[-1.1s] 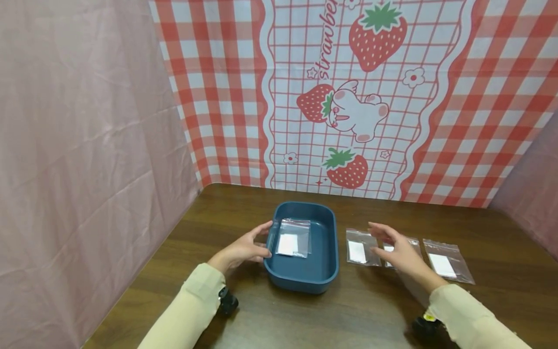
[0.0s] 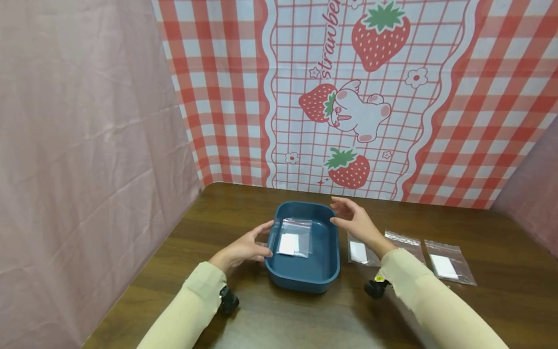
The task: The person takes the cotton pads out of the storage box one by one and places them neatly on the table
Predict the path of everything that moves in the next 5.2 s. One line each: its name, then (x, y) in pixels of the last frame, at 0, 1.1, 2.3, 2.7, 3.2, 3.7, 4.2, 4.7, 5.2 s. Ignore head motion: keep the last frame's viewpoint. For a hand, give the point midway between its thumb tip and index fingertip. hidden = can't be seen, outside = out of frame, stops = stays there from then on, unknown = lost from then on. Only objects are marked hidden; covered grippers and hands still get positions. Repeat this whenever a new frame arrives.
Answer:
clear zip bag with white cotton pad: (295, 239) (295, 239) (291, 239) (292, 237) (293, 229) (299, 222) (310, 233) (335, 242) (363, 262)
right hand: (336, 208) (304, 195) (295, 242) (295, 238) (295, 228) (300, 220) (312, 230) (336, 241) (361, 261)

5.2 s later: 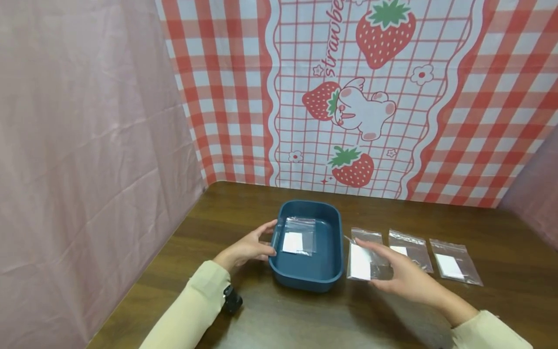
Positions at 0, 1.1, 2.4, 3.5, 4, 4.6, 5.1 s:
clear zip bag with white cotton pad: (368, 262) (374, 305) (368, 304) stops
right hand: (366, 261) (375, 306) (368, 292) (343, 252) (329, 237) (314, 219) (298, 204)

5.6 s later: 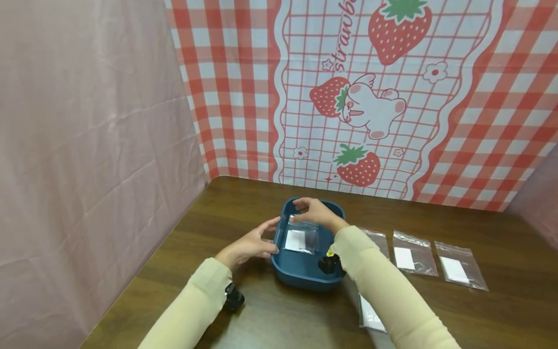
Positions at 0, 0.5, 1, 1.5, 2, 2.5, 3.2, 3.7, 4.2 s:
clear zip bag with white cotton pad: (302, 236) (302, 236) (299, 234) (299, 228) (299, 223) (309, 231) (332, 251) (355, 270) (387, 293)
right hand: (297, 211) (297, 234) (300, 237) (300, 226) (299, 220) (308, 229) (331, 250) (351, 268) (386, 291)

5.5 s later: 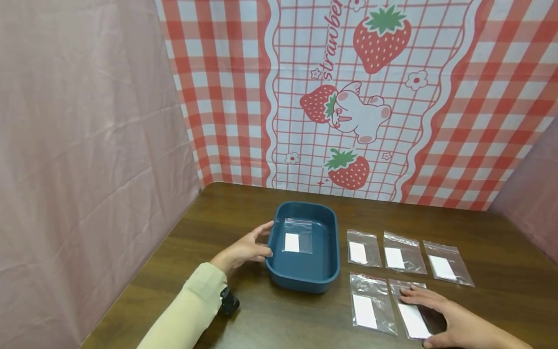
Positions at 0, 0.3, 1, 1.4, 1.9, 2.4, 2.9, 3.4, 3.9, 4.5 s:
right hand: (415, 317) (412, 314) (398, 289) (386, 273) (371, 260) (352, 248) (338, 231) (325, 214) (312, 201) (302, 199)

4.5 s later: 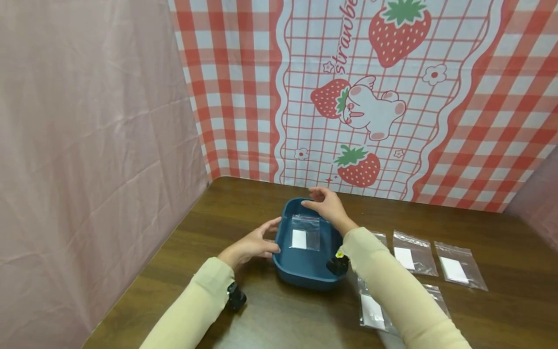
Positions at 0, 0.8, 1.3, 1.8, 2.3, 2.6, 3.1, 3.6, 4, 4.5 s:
clear zip bag with white cotton pad: (305, 233) (305, 233) (305, 232) (307, 231) (309, 233) (312, 230) (321, 230) (343, 238) (368, 262) (415, 297)
right hand: (311, 196) (302, 230) (305, 235) (308, 227) (314, 222) (317, 219) (326, 218) (350, 227) (375, 253) (421, 289)

